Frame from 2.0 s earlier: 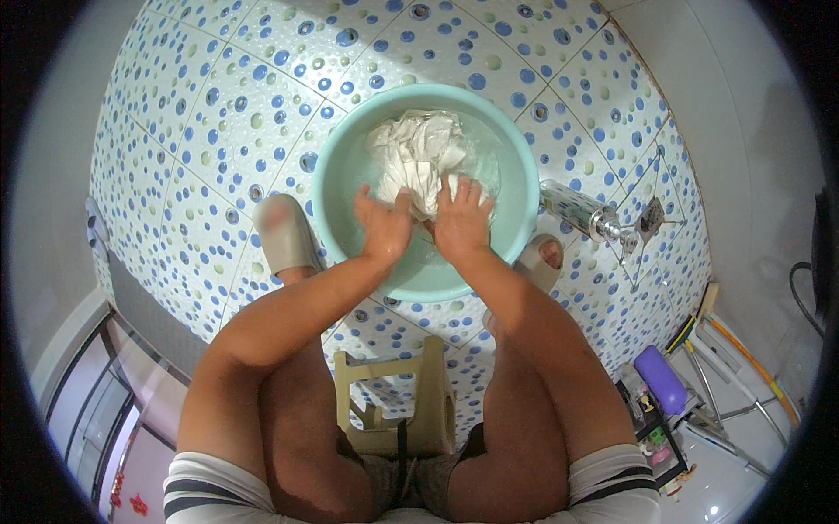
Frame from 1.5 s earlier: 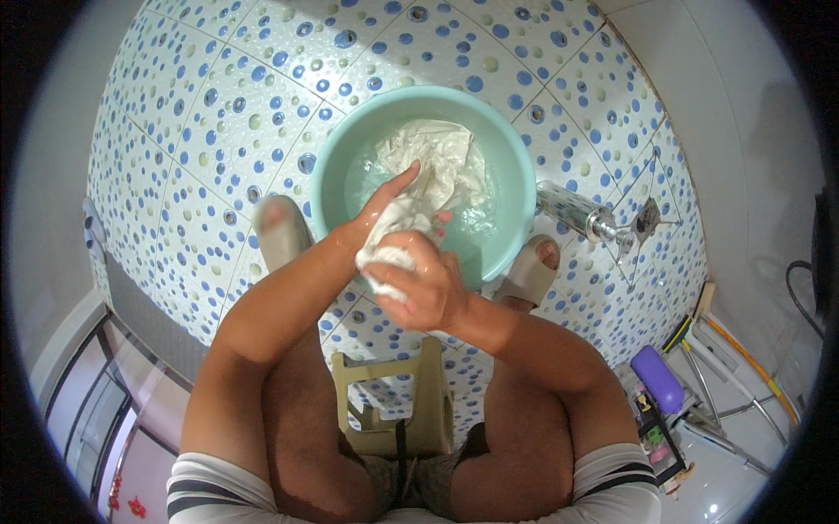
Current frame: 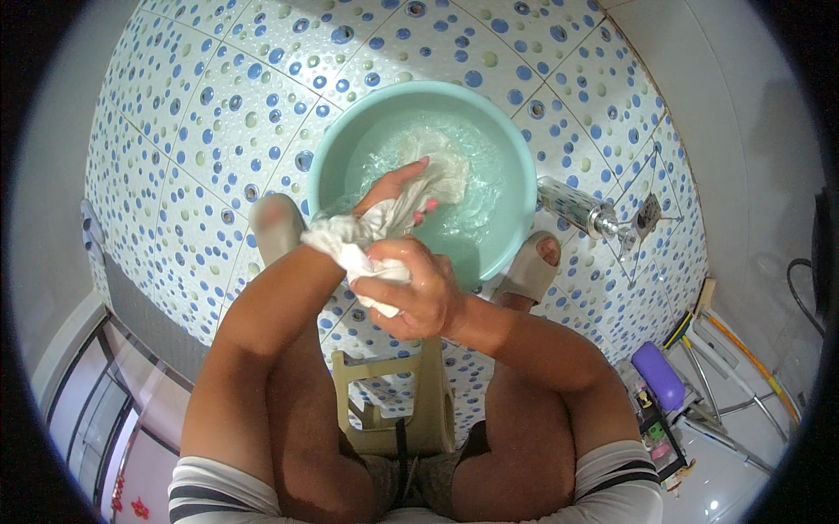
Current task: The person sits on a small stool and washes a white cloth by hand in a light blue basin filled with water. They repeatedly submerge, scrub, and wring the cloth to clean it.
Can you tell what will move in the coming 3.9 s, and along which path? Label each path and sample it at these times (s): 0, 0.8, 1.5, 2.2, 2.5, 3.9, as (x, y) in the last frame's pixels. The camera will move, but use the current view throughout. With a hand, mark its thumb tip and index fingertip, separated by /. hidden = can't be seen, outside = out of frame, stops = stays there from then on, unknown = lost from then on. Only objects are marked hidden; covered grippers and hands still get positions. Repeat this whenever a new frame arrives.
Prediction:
white cloth: (391, 220) (419, 168) (419, 196) (417, 172) stops
left hand: (420, 159)/(442, 180) (403, 188)/(389, 146) (412, 149)/(437, 163) (388, 167)/(380, 154) (402, 187)/(404, 146) (410, 198)/(409, 156)
right hand: (375, 294)/(357, 279) (428, 187)/(447, 150) (423, 193)/(428, 170) (425, 197)/(435, 161) (432, 191)/(438, 154) (441, 203)/(440, 163)

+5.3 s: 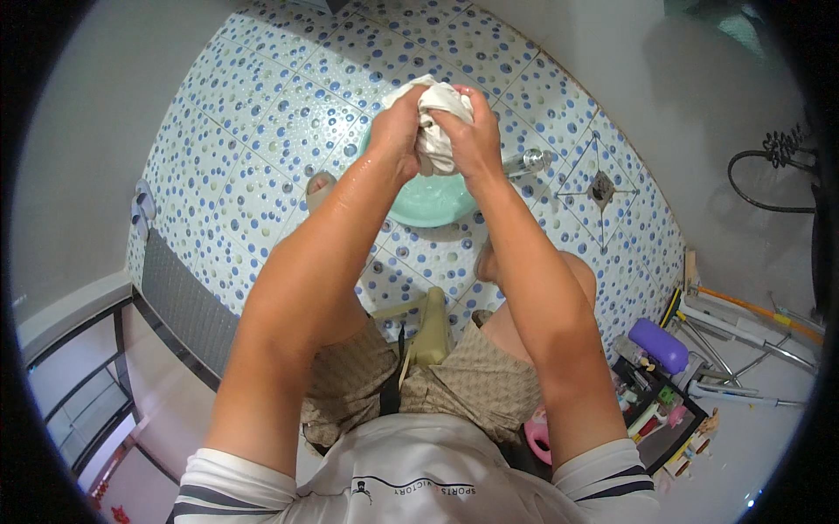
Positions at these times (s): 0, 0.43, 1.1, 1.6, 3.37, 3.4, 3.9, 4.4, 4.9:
white cloth: (435, 121) (444, 128) (445, 118) (439, 108) (427, 78) (426, 76) (441, 72) (424, 77) (417, 82)
left hand: (430, 84)/(440, 93) (428, 84)/(456, 91) (418, 84)/(450, 81) (419, 68)/(448, 73) (434, 62)/(441, 48) (433, 59)/(439, 45) (435, 90)/(442, 47) (430, 90)/(434, 52) (430, 93)/(434, 54)
right hand: (432, 106)/(448, 91) (454, 97)/(450, 90) (471, 92)/(455, 90) (438, 95)/(446, 71) (462, 102)/(485, 45) (472, 98)/(499, 53) (399, 434)/(403, 423) (413, 398)/(415, 420) (420, 446)/(421, 419)

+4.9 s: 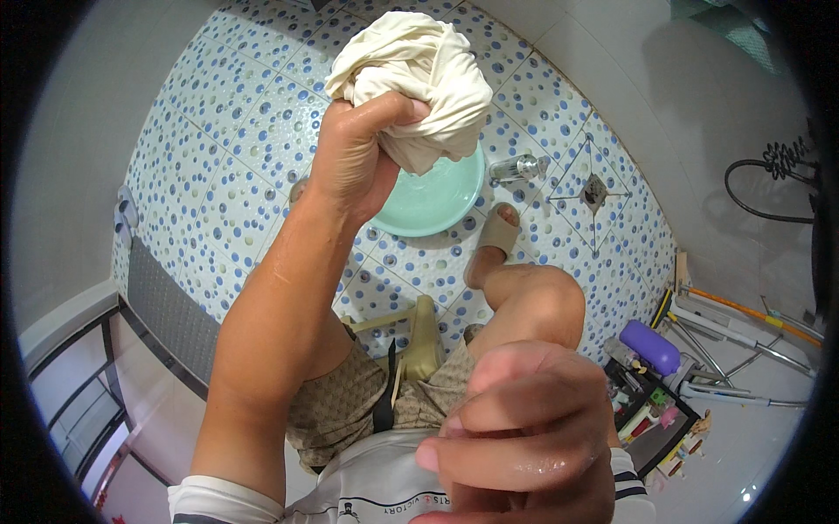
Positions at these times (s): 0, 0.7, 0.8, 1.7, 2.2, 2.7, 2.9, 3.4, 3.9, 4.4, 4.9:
white cloth: (414, 89) (440, 117) (436, 122) (444, 124) (434, 133) (434, 135) (445, 137) (454, 110) (441, 120) (448, 121) (449, 109)
left hand: (429, 103)/(435, 56) (391, 64)/(447, 74) (404, 73)/(453, 87) (428, 94)/(421, 87) (414, 75)/(452, 91) (421, 101)/(432, 107) (427, 104)/(435, 109) (425, 88)/(434, 79) (429, 85)/(444, 94) (429, 95)/(442, 100) (446, 86)/(424, 66)
right hand: (425, 520)/(426, 503) (457, 92)/(450, 88) (427, 124)/(442, 104) (482, 85)/(445, 83) (443, 112)/(438, 112) (453, 111)/(438, 108) (464, 110)/(447, 105) (459, 88)/(478, 76) (437, 115)/(450, 105) (443, 113)/(455, 113) (506, 76)/(453, 73)

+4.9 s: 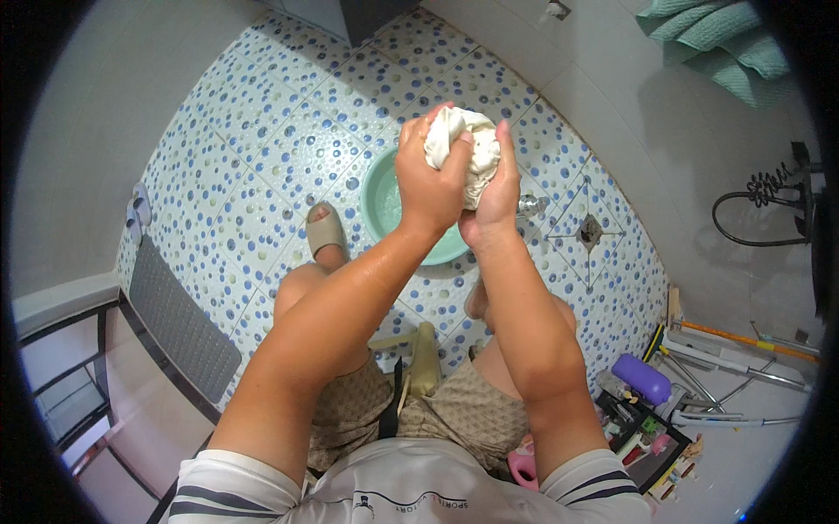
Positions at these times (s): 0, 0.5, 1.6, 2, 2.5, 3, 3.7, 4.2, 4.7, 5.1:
left hand: (463, 134)/(445, 114) (444, 119)/(459, 139) (436, 116)/(454, 126) (438, 121)/(454, 132) (440, 131)/(454, 136) (429, 125)/(444, 124) (438, 119)/(456, 134) (441, 141)/(440, 149) (425, 119)/(433, 117) (452, 114)/(463, 129)
right hand: (510, 127)/(467, 121) (474, 152)/(470, 146) (461, 133)/(467, 128) (451, 149)/(464, 145) (466, 149)/(475, 151) (447, 137)/(473, 123) (448, 153)/(458, 152) (457, 154)/(464, 158) (483, 126)/(483, 109) (476, 139)/(475, 138)

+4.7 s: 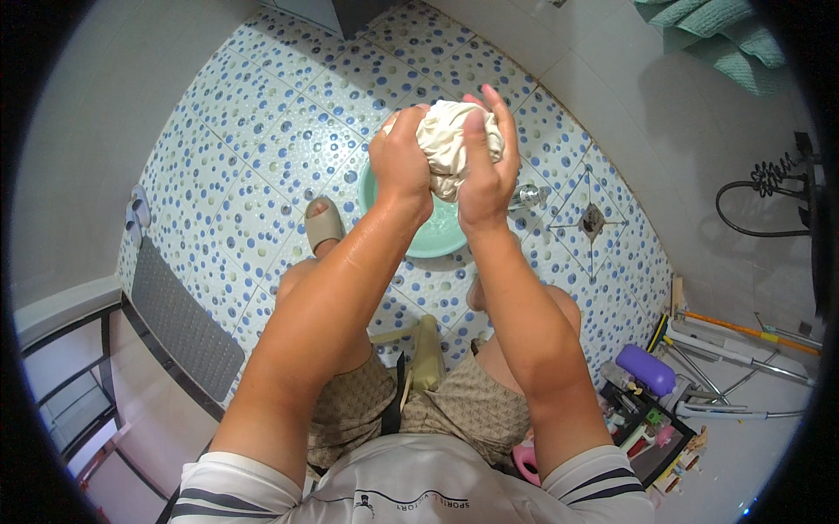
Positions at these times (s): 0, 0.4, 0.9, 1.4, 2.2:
left hand: (419, 108)/(428, 106) (447, 102)/(459, 117) (449, 117)/(452, 124) (440, 113)/(446, 118) (460, 103)/(463, 124)
right hand: (479, 113)/(479, 97) (472, 128)/(472, 126) (479, 137)/(481, 147) (482, 125)/(480, 126) (468, 132)/(467, 132)

